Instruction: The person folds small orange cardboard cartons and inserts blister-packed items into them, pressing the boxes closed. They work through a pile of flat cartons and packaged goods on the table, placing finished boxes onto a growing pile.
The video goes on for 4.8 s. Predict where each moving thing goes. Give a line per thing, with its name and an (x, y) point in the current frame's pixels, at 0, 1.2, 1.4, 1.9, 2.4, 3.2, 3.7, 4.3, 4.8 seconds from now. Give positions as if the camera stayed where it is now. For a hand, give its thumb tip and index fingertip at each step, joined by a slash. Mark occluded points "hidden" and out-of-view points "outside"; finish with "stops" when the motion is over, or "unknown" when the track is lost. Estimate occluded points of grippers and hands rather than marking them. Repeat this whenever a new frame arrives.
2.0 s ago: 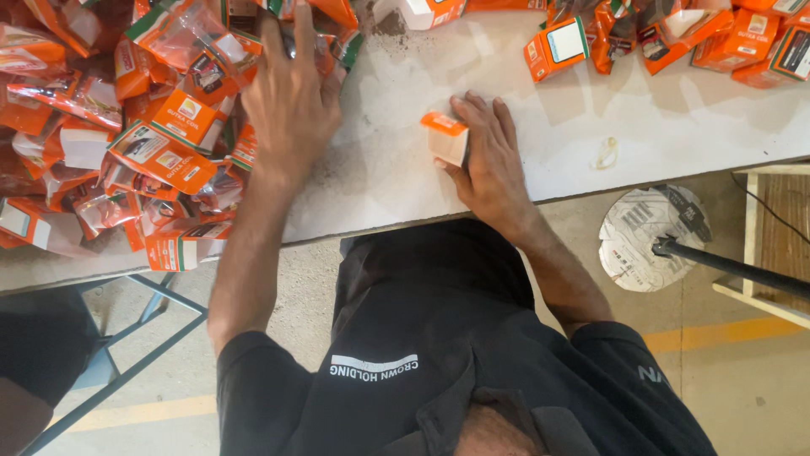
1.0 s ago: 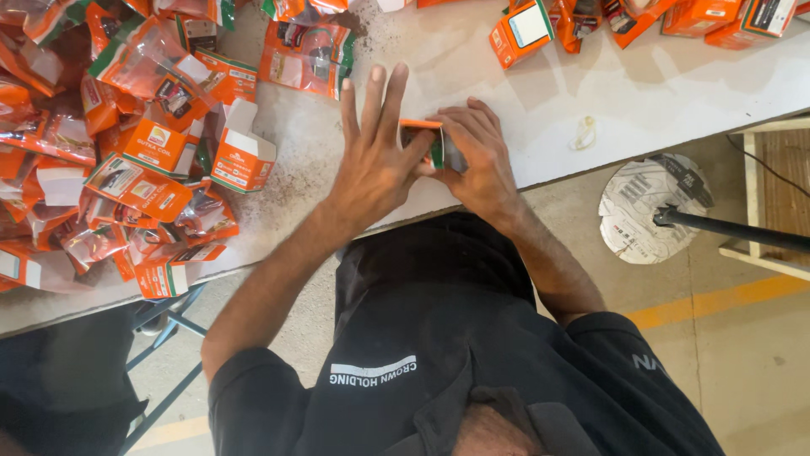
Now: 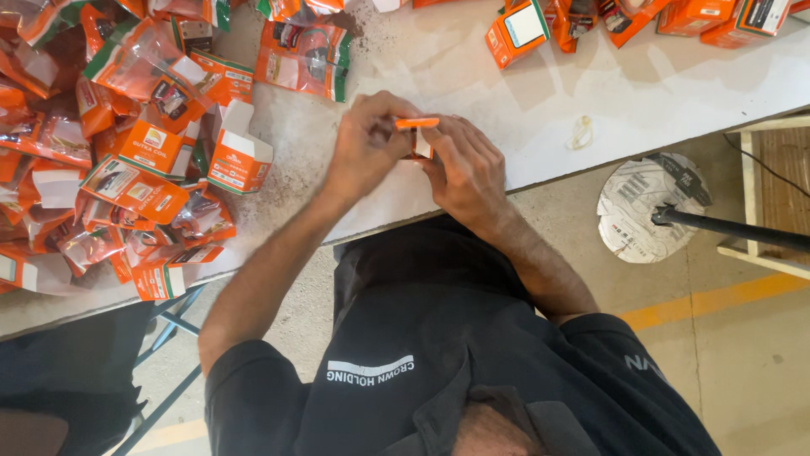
small orange carton: (418, 137) (516, 33) stops
small orange carton: hidden (430, 5) (435, 123) (426, 137) (426, 133) (421, 134) (420, 138) (422, 140) (473, 82)
orange and green plastic packet: (304, 60) (304, 60) (304, 60) (344, 94) (421, 149) (411, 138) hidden hidden hidden
left hand: (408, 139)/(415, 118) (414, 36)/outside (385, 111)/(401, 79) (343, 110)/(359, 79) (424, 165)/(427, 141) (399, 147)/(411, 125) (411, 158)/(421, 132) (417, 179)/(400, 165) (412, 72)/(406, 49)
right hand: (420, 157)/(426, 125) (457, 107)/(508, 45) (432, 142)/(444, 86) (423, 163)/(437, 111) (433, 158)/(436, 119) (433, 160)/(429, 128) (433, 160)/(436, 127) (428, 159)/(439, 114) (479, 107)/(503, 53)

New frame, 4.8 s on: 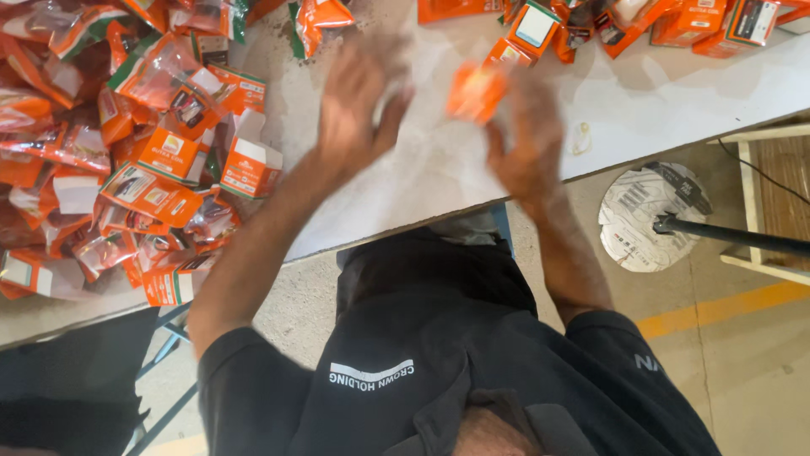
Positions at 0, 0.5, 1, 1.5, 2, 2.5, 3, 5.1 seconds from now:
small orange carton: (476, 92) outside stops
orange and green plastic packet: (319, 24) (319, 24) (330, 41) (415, 145) (407, 128) (403, 133) hidden hidden
right hand: (481, 117)/(505, 65) (520, 105)/(577, 35) (418, 163)/(423, 107) (428, 165)/(426, 115) (420, 163)/(426, 111) (426, 153)/(419, 120) (421, 153)/(432, 131) (415, 153)/(427, 103)

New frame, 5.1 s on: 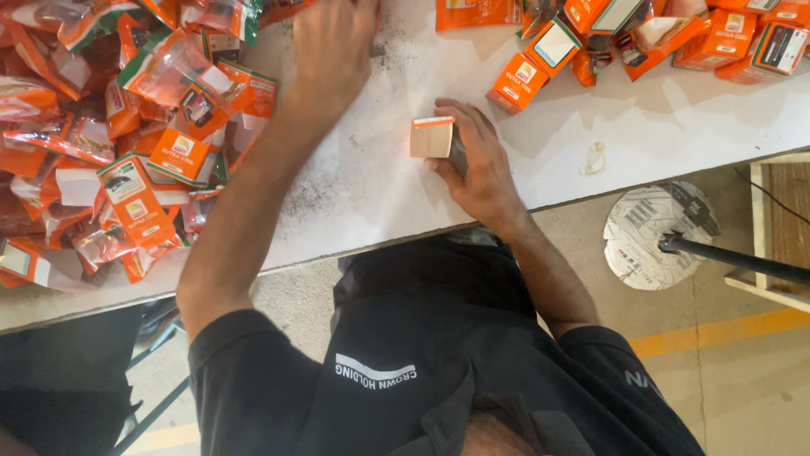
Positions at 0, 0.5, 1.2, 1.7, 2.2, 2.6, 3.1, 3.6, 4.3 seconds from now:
small orange carton: (433, 138) (429, 139) (419, 140) (407, 134) (427, 130) (430, 138) (425, 138) (420, 135) (500, 110)
orange and green plastic packet: hidden (424, 169) (425, 144) (423, 138) (422, 132) hidden hidden hidden hidden
left hand: (360, 46)/(363, 26) (417, 162)/(413, 151) (422, 127)/(419, 118) (422, 131)/(419, 125) (408, 123)/(428, 111) (423, 159)/(433, 128) (416, 155)/(415, 144) (425, 155)/(423, 134) (513, 103)/(545, 33)
right hand: (425, 161)/(441, 111) (436, 159)/(436, 118) (425, 166)/(442, 119) (433, 157)/(433, 123) (438, 158)/(429, 116) (432, 156)/(451, 125) (423, 160)/(447, 131) (434, 161)/(465, 104) (580, 53)/(582, 27)

